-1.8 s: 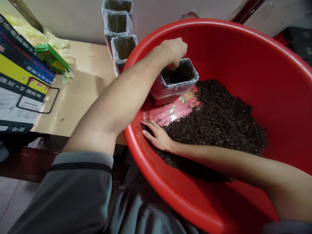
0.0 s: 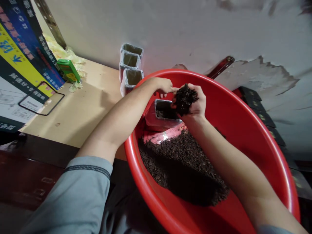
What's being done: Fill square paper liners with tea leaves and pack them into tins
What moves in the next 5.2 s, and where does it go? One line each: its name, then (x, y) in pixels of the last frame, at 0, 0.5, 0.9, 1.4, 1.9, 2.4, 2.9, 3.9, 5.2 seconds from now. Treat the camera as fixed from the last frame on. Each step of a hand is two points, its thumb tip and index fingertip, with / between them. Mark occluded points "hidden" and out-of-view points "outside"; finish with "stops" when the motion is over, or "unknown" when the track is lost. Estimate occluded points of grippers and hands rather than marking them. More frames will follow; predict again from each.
left hand: (175, 94)/(170, 96) (166, 93)/(170, 95) (186, 69)/(184, 88) (182, 70)/(177, 89) (180, 73)/(182, 94) (180, 69)/(178, 89) (182, 72)/(178, 90) (181, 79)/(173, 94) (189, 74)/(177, 99)
right hand: (189, 84)/(180, 90) (188, 81)/(180, 87) (189, 81)/(178, 84) (199, 81)/(182, 92) unknown

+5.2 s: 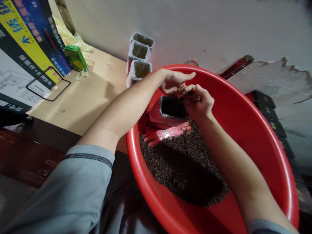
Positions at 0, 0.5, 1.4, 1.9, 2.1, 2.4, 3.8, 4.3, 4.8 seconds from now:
left hand: (201, 69)/(185, 96) (192, 76)/(178, 92) (189, 80)/(176, 90) (188, 83)/(175, 92) (188, 84)/(174, 92) unknown
right hand: (199, 82)/(185, 95) (173, 104)/(175, 105) (147, 167)/(141, 148) (147, 163)/(146, 163) (149, 158)/(149, 163) (160, 140)/(161, 148) (188, 87)/(185, 90) (172, 142)/(169, 137) (149, 167)/(152, 158)

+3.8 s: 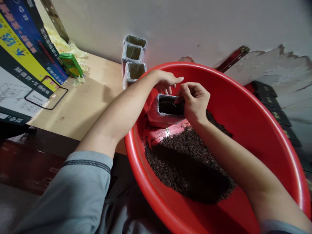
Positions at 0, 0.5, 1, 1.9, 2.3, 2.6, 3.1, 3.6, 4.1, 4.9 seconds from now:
rectangular tin with white paper liner: (167, 111) (167, 111) (167, 111) (167, 111) (167, 111) (167, 111) (167, 111) (167, 111) (167, 111) (177, 115)
left hand: (184, 78)/(176, 91) (185, 80)/(176, 87) (185, 84)/(176, 90) (183, 87)/(174, 91) (183, 89)/(174, 93) (182, 91)/(175, 95) (187, 70)/(183, 88) (191, 75)/(186, 89) (186, 77)/(187, 82) (176, 105)/(177, 106)
right hand: (183, 85)/(181, 89) (172, 142)/(169, 137) (151, 169)/(154, 159) (165, 178)/(156, 164) (186, 168)/(172, 156) (209, 115)/(198, 106) (184, 90)/(187, 84) (177, 99)/(178, 91) (177, 106)/(176, 103) (198, 131)/(201, 125)

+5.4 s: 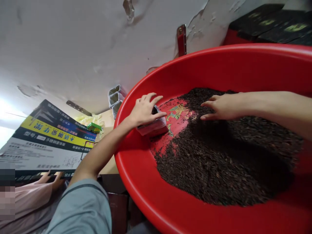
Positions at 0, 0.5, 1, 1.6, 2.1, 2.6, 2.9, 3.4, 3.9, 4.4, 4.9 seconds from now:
left hand: (162, 112)/(161, 102) (163, 107)/(165, 108) (161, 104)/(163, 105) (144, 92)/(148, 85) (138, 89)/(146, 93) (134, 85)/(142, 92) (130, 85)/(139, 92) (134, 87)/(140, 92) (165, 101)/(163, 94) (169, 98)/(166, 109) (168, 99)/(167, 110)
right hand: (196, 117)/(200, 106) (200, 93)/(203, 103) unknown

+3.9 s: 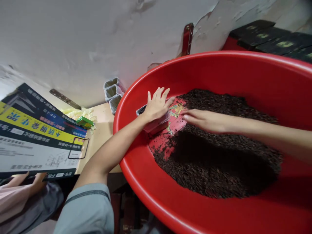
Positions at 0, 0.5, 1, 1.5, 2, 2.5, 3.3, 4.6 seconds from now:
left hand: (171, 98)/(167, 91) (175, 96)/(170, 107) (174, 96)/(171, 108) (163, 85)/(171, 93) (127, 74)/(146, 81) (138, 73)/(149, 80) (128, 75)/(139, 76) (149, 81)/(147, 75)

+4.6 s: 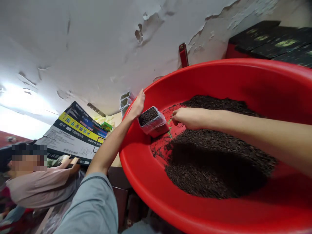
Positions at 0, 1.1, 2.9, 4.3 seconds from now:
rectangular tin with white paper liner: (154, 122) (154, 122) (160, 112) (157, 111)
left hand: (143, 95)/(145, 89) (146, 90)/(147, 89) (160, 114)/(165, 92) (150, 93)/(153, 88)
right hand: (185, 121)/(177, 127) (178, 121)/(178, 121) (146, 132)/(145, 128) (152, 148)/(153, 153)

